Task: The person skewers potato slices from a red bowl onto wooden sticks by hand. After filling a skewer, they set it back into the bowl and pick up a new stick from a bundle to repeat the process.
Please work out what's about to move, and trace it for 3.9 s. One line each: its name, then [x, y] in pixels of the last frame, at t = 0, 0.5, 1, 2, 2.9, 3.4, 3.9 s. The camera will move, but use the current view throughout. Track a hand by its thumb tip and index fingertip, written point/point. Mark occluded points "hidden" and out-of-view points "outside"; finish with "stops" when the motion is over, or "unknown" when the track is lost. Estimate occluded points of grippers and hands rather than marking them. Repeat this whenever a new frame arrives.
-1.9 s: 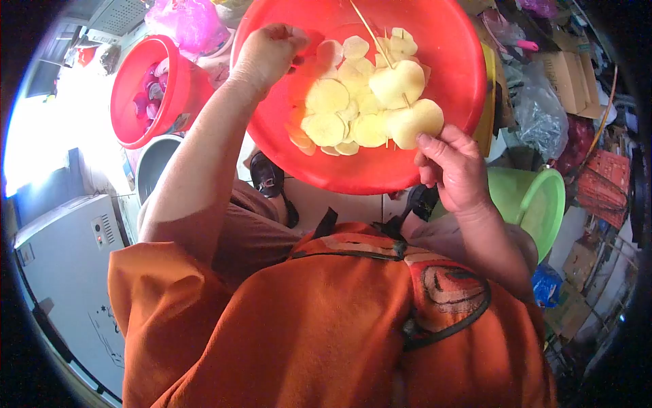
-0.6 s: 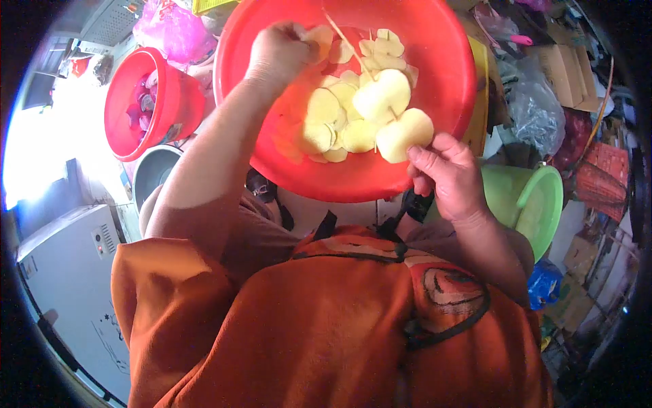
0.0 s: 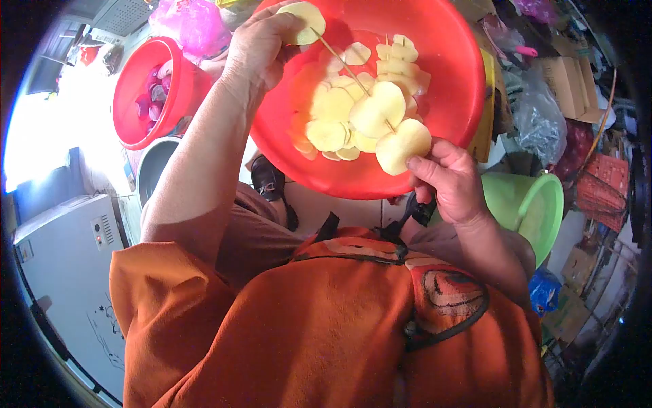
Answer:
wooden skewer with potato slices: [375, 105] [380, 108] [374, 111] [390, 95] [367, 97] stops
potato slice: [302, 22] [325, 29] [323, 35] [374, 60] [351, 75] stops
potato slice: hidden hidden hidden [331, 85] [303, 32] [318, 32] [322, 40]
left hand: [293, 17]/[297, 12] [309, 14]/[316, 17] [301, 15]/[310, 18] [340, 96]/[334, 86] [301, 21]/[303, 18] [310, 20]/[315, 21] [306, 23]/[316, 28]
right hand: [413, 158]/[404, 151] [418, 154]/[408, 147] [408, 162]/[401, 155] [421, 145]/[416, 145] [413, 158]/[404, 155] stops

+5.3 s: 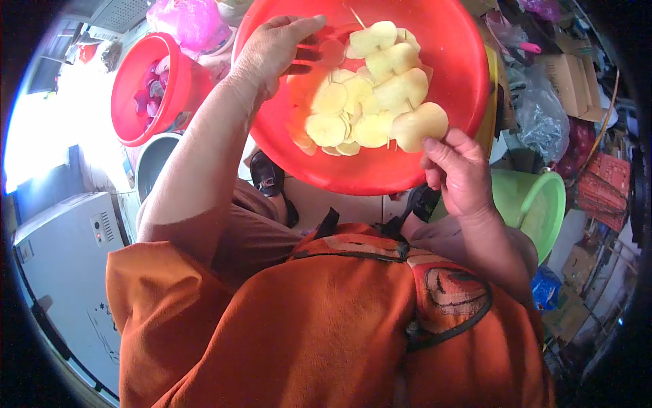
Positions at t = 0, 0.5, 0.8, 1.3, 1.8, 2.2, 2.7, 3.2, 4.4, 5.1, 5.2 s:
wooden skewer with potato slices: [397, 82] [407, 80] [409, 78] [400, 86] [379, 93] [376, 87] [368, 94] [375, 97] [419, 88] [411, 82] [411, 82]
potato slice: [392, 62] [402, 58] [403, 57] [393, 65] [372, 76] [371, 75] [364, 85] [369, 82] [420, 75] [416, 80] [416, 80]
potato slice: [373, 39] [384, 35] [387, 34] [375, 43] [350, 51] [350, 52] [343, 59] [349, 59] [415, 58] [418, 63] [418, 63]
small potato slice: [330, 53] [330, 53] [335, 49] [336, 46] [316, 16] [330, 27] [323, 36] [338, 41] [411, 44] [418, 48] [418, 48]
left hand: [323, 25]/[321, 30] [324, 72]/[317, 72] [335, 49]/[322, 46] [341, 46]/[332, 41] [307, 8]/[313, 7] [311, 12]/[321, 15] [310, 17]/[322, 22] [325, 27]/[333, 40] [331, 98]/[333, 78] [338, 128]/[349, 112] [337, 125]/[347, 110]
right hand: [429, 141]/[423, 140] [437, 136]/[430, 129] [439, 133]/[433, 135] [434, 137]/[427, 137] [419, 152]/[410, 147] [418, 150]/[409, 146] [408, 158]/[401, 152] [409, 158]/[403, 153] [430, 149]/[433, 122] [408, 176]/[414, 137] [408, 177]/[411, 139]

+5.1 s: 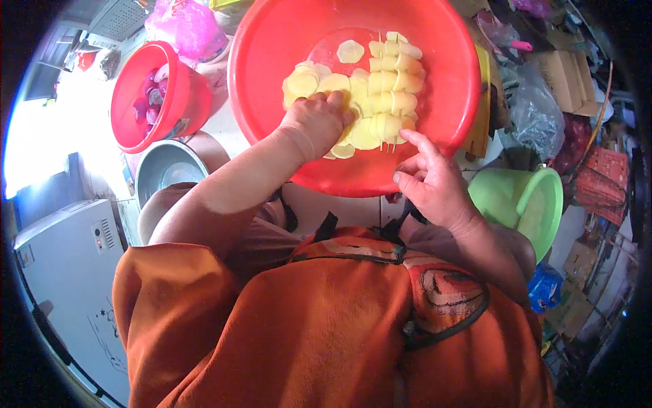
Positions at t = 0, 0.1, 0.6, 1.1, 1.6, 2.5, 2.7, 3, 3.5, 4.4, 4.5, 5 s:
bundle of wooden sticks: hidden hidden outside outside outside outside [330, 0] [382, 87] [406, 120] [403, 102] [403, 103] [409, 103]
potato slice: hidden hidden hidden hidden hidden hidden hidden hidden [311, 91] [301, 63] [298, 61] [326, 76]
left hand: [332, 132]/[343, 116] [331, 129]/[341, 114] [349, 143]/[351, 127] [364, 124]/[365, 123] [338, 91]/[338, 89] [335, 124]/[338, 122] [332, 121]/[335, 118] [331, 123]/[329, 115] [324, 115]/[320, 107] [295, 49]/[300, 47] [295, 50]/[297, 48] [313, 56]/[321, 60]
right hand: [401, 175]/[406, 138] [401, 177]/[403, 140] [400, 166]/[398, 141] outside outside outside [375, 48]/[366, 64] [417, 169]/[400, 169] [437, 191]/[429, 199] [414, 173]/[413, 167] [413, 173]/[411, 167] [420, 175]/[413, 162]

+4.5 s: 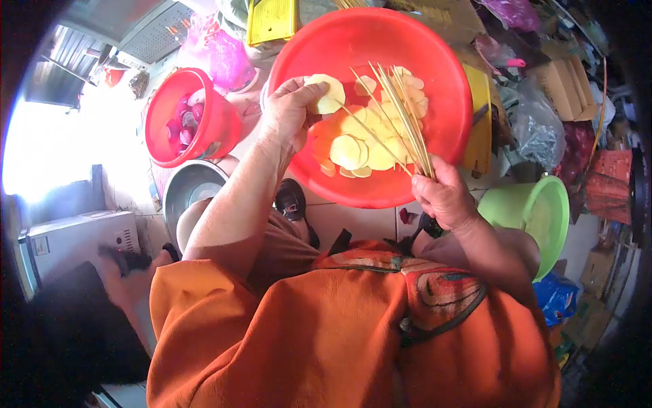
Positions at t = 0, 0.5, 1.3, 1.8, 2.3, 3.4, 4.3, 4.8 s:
bundle of wooden sticks: [406, 124] [412, 124] [407, 123] [417, 121] [419, 117] [412, 120] [413, 124] [423, 114]
wooden skewer with potato slices: [375, 138] [384, 142] [381, 135] [372, 120] [384, 123] [366, 129] [374, 133] [390, 122]
potato slice: [324, 94] [347, 106] [372, 123] [396, 150] [412, 156] [408, 170] [408, 170] [415, 155]
potato slice: hidden hidden hidden hidden [339, 131] [307, 77] [351, 107] [395, 127]
left hand: [322, 84]/[323, 83] [336, 90]/[342, 93] [362, 108]/[366, 113] [392, 135]/[388, 141] [343, 141]/[331, 137] [298, 71]/[301, 67] [344, 92]/[347, 98] [352, 107]/[351, 109]
right hand: [417, 179]/[416, 175] [422, 180]/[417, 171] [414, 176]/[407, 169] [411, 169]/[408, 164] [420, 164]/[414, 163] [420, 178]/[410, 177] [417, 179]/[410, 178] [423, 163]/[418, 165]

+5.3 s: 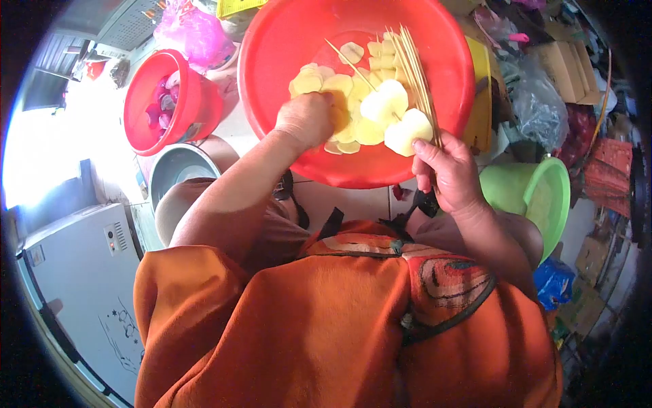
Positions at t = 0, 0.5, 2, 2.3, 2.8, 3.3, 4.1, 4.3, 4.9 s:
bundle of wooden sticks: [419, 86] [418, 89] [409, 90] [409, 90] [409, 90] [420, 87] [410, 91] stops
wooden skewer with potato slices: [379, 96] [378, 100] [359, 104] [357, 102] [367, 101] [380, 95] [364, 103] stops
potato slice: [409, 133] [410, 137] [403, 145] [401, 144] [402, 140] [411, 134] [405, 144] stops
potato slice: [385, 103] [385, 107] [374, 116] [373, 117] [377, 112] [387, 105] [378, 116] stops
potato slice: [334, 110] [325, 99] [293, 50] [309, 60] [354, 87] [365, 79] [351, 92] stops
potato slice: hidden hidden hidden hidden hidden [311, 86] [295, 50] [298, 47] [314, 57]
left hand: [330, 116]/[325, 111] [313, 108]/[316, 97] [279, 47]/[286, 42] [291, 46]/[298, 45] [341, 71]/[348, 76] [323, 104]/[317, 93] [292, 40]/[296, 37] [296, 39]/[297, 36] [298, 43]/[306, 44]
right hand: [421, 141]/[414, 143] [422, 145]/[415, 147] [414, 152]/[407, 150] [413, 152]/[406, 150] [413, 149]/[405, 149] [424, 141]/[417, 144] [418, 151]/[409, 150] stops

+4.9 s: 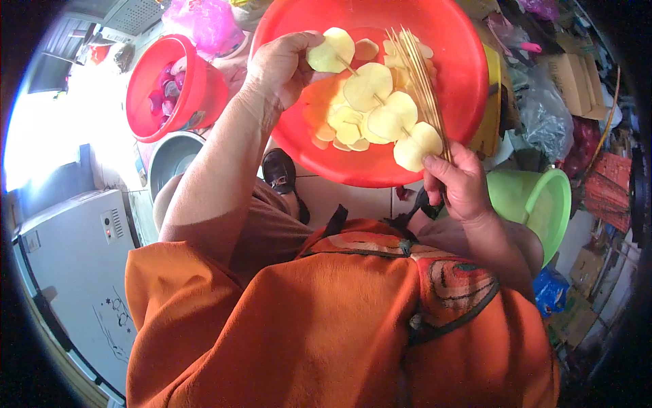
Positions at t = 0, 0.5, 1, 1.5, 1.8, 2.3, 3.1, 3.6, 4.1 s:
wooden skewer with potato slices: [379, 100] [385, 99] [390, 100] [380, 100] [379, 101] [379, 101] [372, 106] [387, 95] [393, 93]
potato slice: [368, 87] [372, 84] [377, 86] [371, 91] [371, 92] [372, 93] [367, 100] [379, 84] [388, 84]
potato slice: [331, 50] [351, 66] [360, 68] [351, 73] [349, 74] [352, 75] [350, 83] [363, 68] [374, 63]
small potato slice: hidden hidden [340, 108] [320, 48] [316, 49] [334, 56] [337, 68] [359, 51] [364, 46]
left hand: [315, 34]/[323, 36] [337, 51]/[346, 58] [340, 112]/[333, 108] [309, 39]/[316, 36] [308, 36]/[313, 34] [327, 39]/[333, 42] [332, 55]/[337, 67] [349, 53]/[352, 62] [381, 79]/[383, 71]
right hand: [430, 155]/[419, 151] [432, 150]/[424, 151] [436, 148]/[427, 151] [434, 154]/[426, 154] [434, 155]/[424, 154] [432, 154]/[424, 152] [419, 163]/[418, 161] [428, 153]/[425, 153] [425, 155]/[418, 151]

